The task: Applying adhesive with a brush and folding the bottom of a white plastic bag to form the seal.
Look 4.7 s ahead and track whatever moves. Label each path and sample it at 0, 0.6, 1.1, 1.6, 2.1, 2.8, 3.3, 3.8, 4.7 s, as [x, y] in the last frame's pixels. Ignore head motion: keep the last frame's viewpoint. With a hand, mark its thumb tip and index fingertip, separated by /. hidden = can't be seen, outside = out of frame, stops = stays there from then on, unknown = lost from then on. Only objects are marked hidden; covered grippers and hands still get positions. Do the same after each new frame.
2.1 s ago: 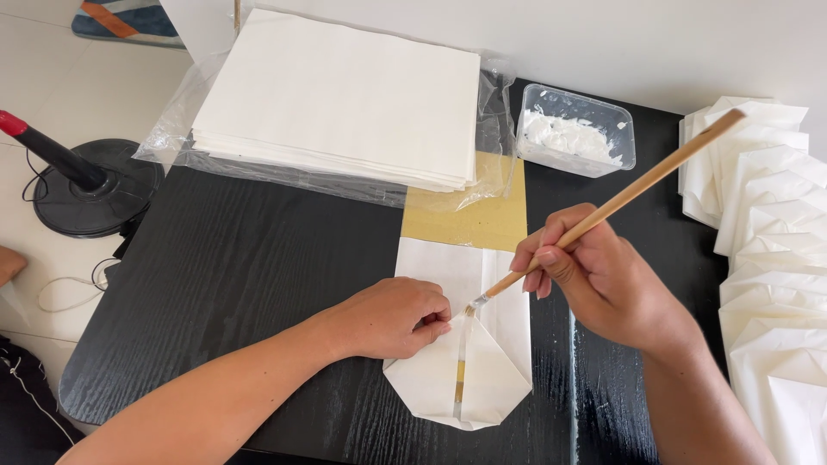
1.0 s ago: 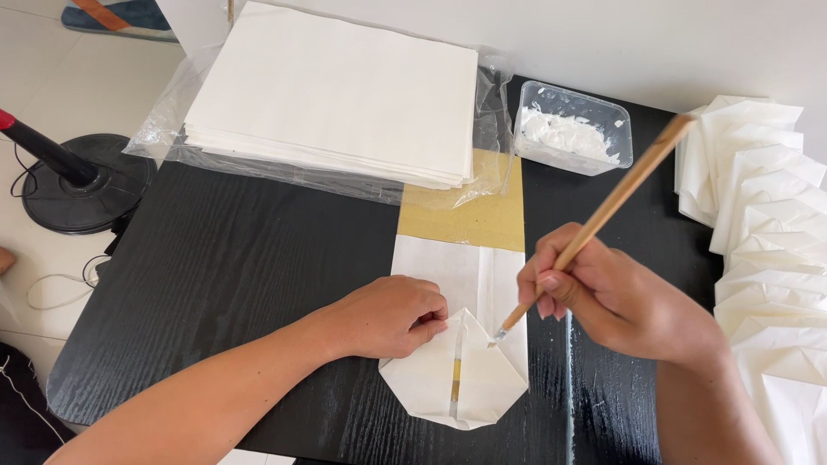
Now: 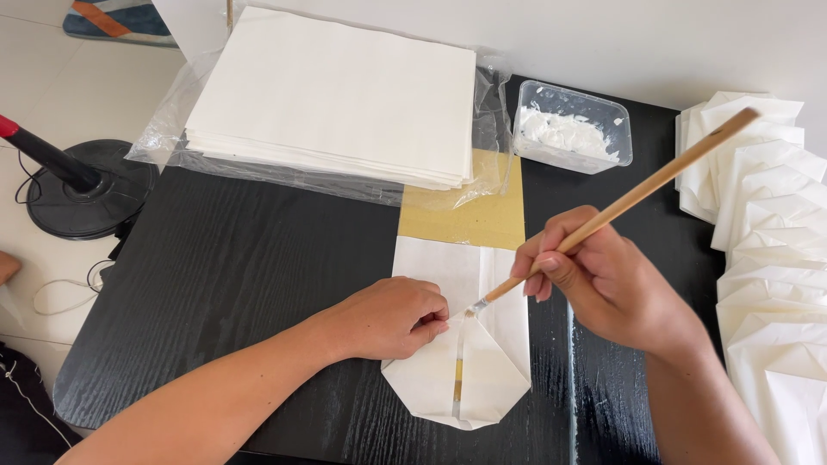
wooden-handled glue brush: [611, 212] [596, 218] [602, 218] [632, 206] [623, 213] [571, 232] [648, 213] [587, 227] [625, 224]
right hand: [547, 255]/[550, 258] [532, 267]/[543, 259] [546, 262]/[550, 260] [563, 254]/[568, 248] [559, 260]/[562, 267] [538, 272]/[537, 281] [567, 254]/[571, 253] [539, 263]/[535, 273] [553, 263]/[553, 263]

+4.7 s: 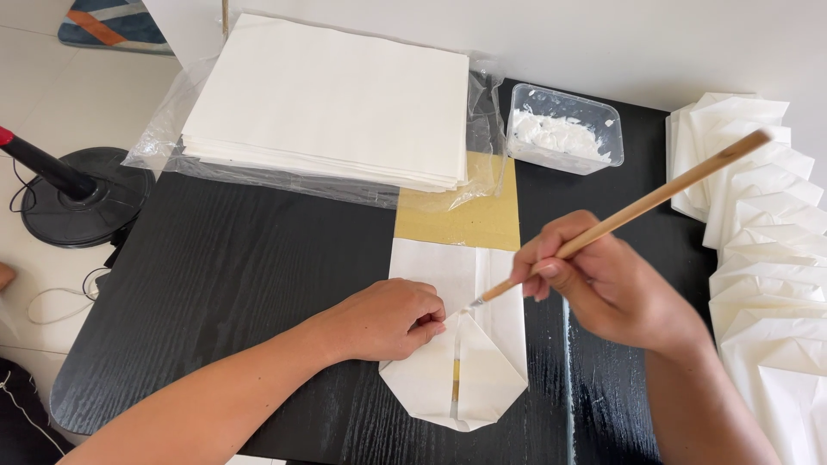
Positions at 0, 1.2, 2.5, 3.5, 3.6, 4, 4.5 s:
wooden-handled glue brush: [616, 222] [578, 232] [567, 237] [569, 244] [558, 246] [583, 240] [604, 229]
left hand: [439, 328]/[427, 339] [426, 353]/[413, 345] [423, 360]/[417, 342] [420, 367]/[414, 345] stops
right hand: [547, 262]/[547, 262] [517, 268]/[523, 269] [497, 280]/[514, 262] [510, 281]/[512, 269] [501, 282]/[502, 273] [508, 292]/[533, 267] [513, 272]/[545, 256]

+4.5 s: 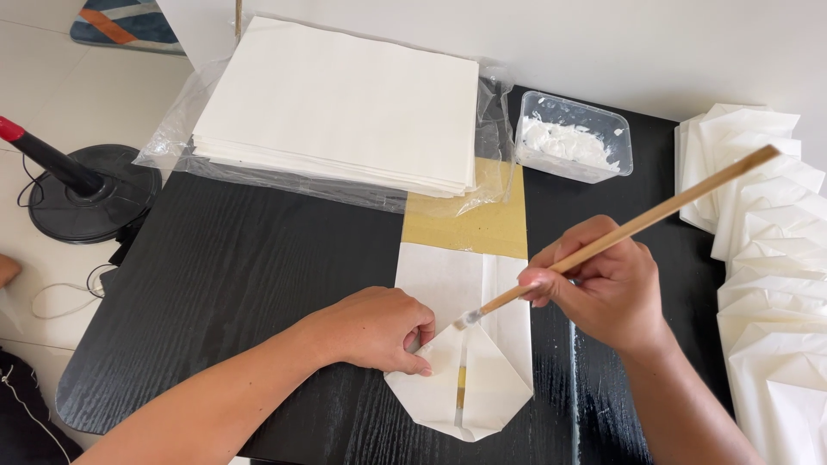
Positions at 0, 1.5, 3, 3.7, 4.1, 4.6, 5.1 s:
wooden-handled glue brush: [616, 238] [567, 261] [593, 251] [609, 237] [607, 238] [626, 234] [631, 237]
right hand: [524, 279]/[555, 264] [495, 304]/[519, 282] [518, 290]/[538, 274] [537, 274]/[557, 263] [534, 276]/[558, 264] [541, 274]/[558, 272] [543, 284]/[560, 283]

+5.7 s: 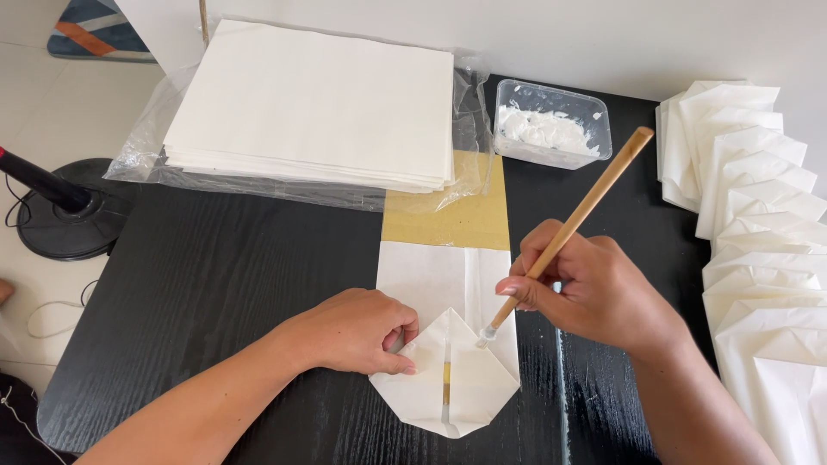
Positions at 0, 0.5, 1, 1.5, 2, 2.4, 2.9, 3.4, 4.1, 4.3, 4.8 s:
wooden-handled glue brush: [563, 238] [565, 238] [551, 259] [629, 216] [686, 194] [684, 153] [615, 184] stops
left hand: [409, 372]/[400, 353] [410, 373]/[400, 352] [407, 370]/[403, 351] [407, 373]/[399, 354] [414, 376]/[394, 356] [416, 369]/[390, 355] [414, 371]/[387, 355] [416, 354]/[391, 352] [416, 370]/[401, 353] [421, 368]/[420, 346] [421, 418]/[429, 375]
right hand: [504, 287]/[530, 281] [508, 288]/[532, 284] [481, 304]/[501, 283] [542, 245]/[570, 236] [621, 183]/[636, 187] [660, 131]/[640, 135] [591, 182]/[596, 154] [808, 234]/outside [482, 368]/[468, 331] [482, 367]/[468, 340] [493, 372]/[464, 364]

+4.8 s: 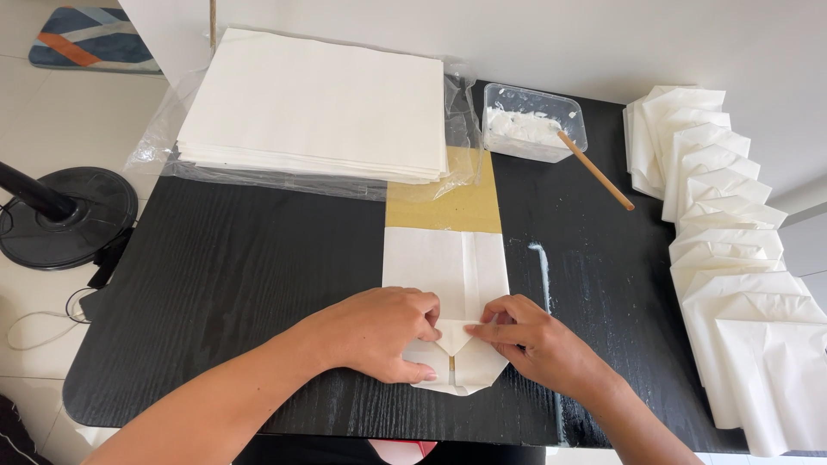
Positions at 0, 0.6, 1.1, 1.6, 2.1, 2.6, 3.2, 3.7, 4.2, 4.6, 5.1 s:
wooden-handled glue brush: [593, 168] [593, 168] [593, 168] [593, 168] [593, 168] [619, 133] [678, 105] [695, 130] [737, 169] [634, 110] [643, 99]
left hand: [431, 378]/[434, 345] [438, 426]/[440, 364] [443, 404]/[430, 346] [450, 346]/[429, 339] [460, 346]/[434, 345] [471, 387]/[442, 343] [437, 406]/[442, 372] [434, 410]/[411, 414] [465, 431]/[446, 354] [444, 390]/[434, 355] [432, 382]/[431, 354]
right hand: [492, 339]/[466, 332] [496, 385]/[453, 353] [465, 373]/[474, 351] [467, 360]/[474, 348] [632, 173]/[644, 144] [595, 136]/[591, 128] [647, 100]/[631, 108] [681, 121]/[676, 130] [683, 150]/[680, 151] [609, 113]/[600, 109] [605, 106]/[597, 111]

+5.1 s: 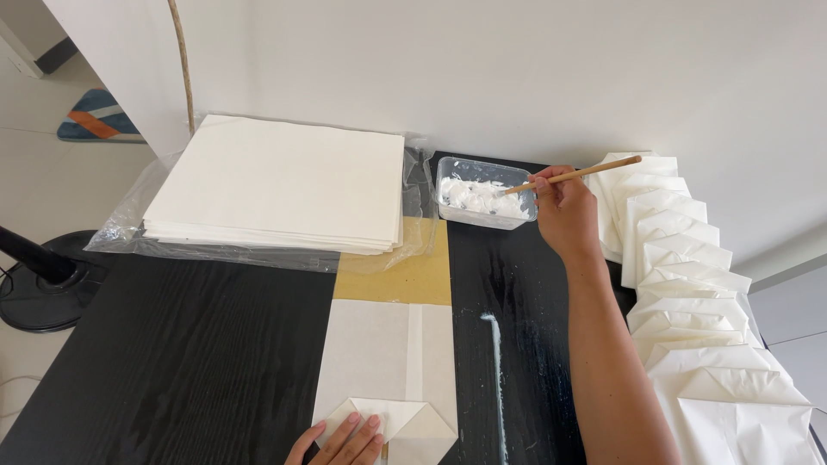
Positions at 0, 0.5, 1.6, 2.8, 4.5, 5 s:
wooden-handled glue brush: [569, 176] [599, 175] outside outside [615, 169] [541, 164]
left hand: outside/[378, 433] outside outside/[374, 424] stops
right hand: [542, 180]/[536, 183] [586, 172]/[594, 167] outside outside [574, 171]/[588, 170] [508, 165]/[511, 165]

